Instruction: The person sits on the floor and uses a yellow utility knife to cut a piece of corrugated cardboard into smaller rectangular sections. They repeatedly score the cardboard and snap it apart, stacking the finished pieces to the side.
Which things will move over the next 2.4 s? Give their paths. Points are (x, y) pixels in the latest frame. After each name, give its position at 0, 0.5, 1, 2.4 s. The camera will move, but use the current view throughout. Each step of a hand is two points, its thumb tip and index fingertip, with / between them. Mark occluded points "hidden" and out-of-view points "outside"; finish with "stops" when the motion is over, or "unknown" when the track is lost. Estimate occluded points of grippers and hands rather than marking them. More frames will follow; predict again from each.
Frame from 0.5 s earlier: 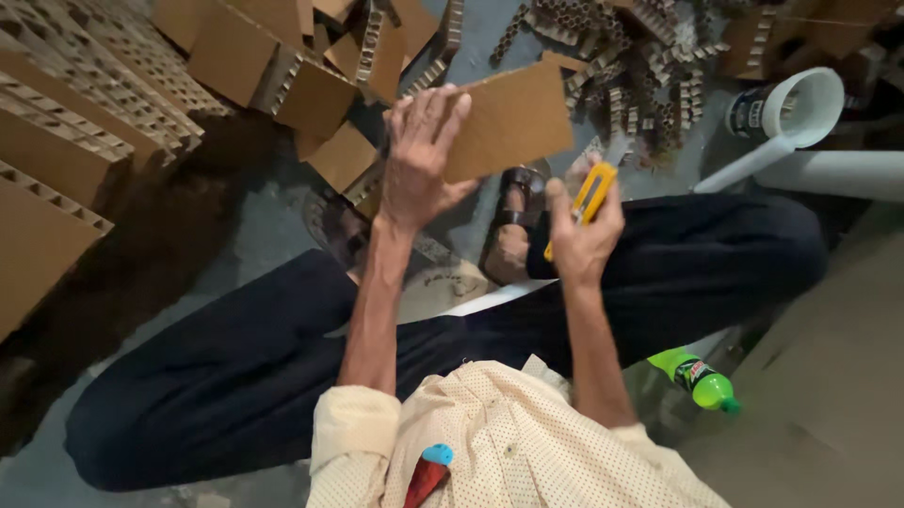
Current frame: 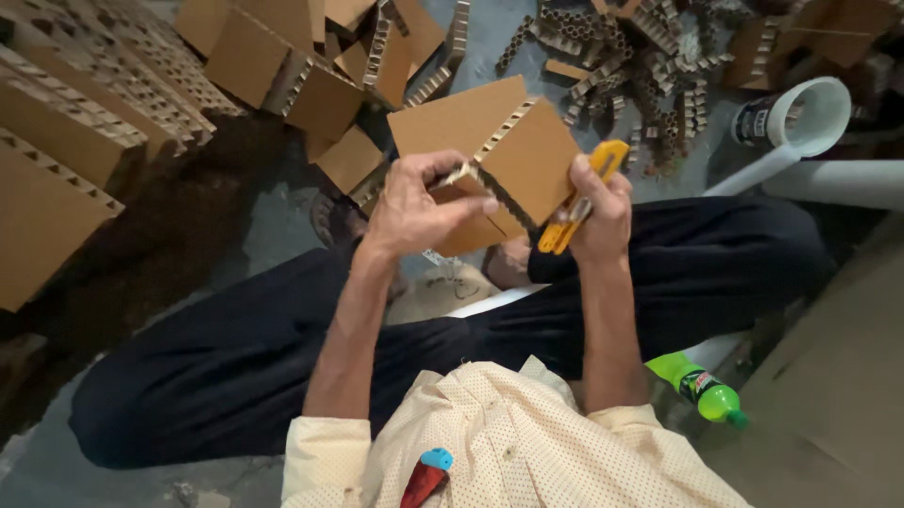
yellow utility knife: (583, 196) (541, 191) (657, 126) (475, 131)
folded honeycomb cardboard piece: (506, 176) (482, 180) (492, 170) (295, 96)
left hand: (494, 200)/(486, 170) (499, 182)/(472, 186) (477, 218)/(472, 168) (444, 174)/(434, 95)
right hand: (579, 159)/(555, 162) (509, 189)/(522, 162) (667, 93)/(671, 84) (472, 142)/(475, 110)

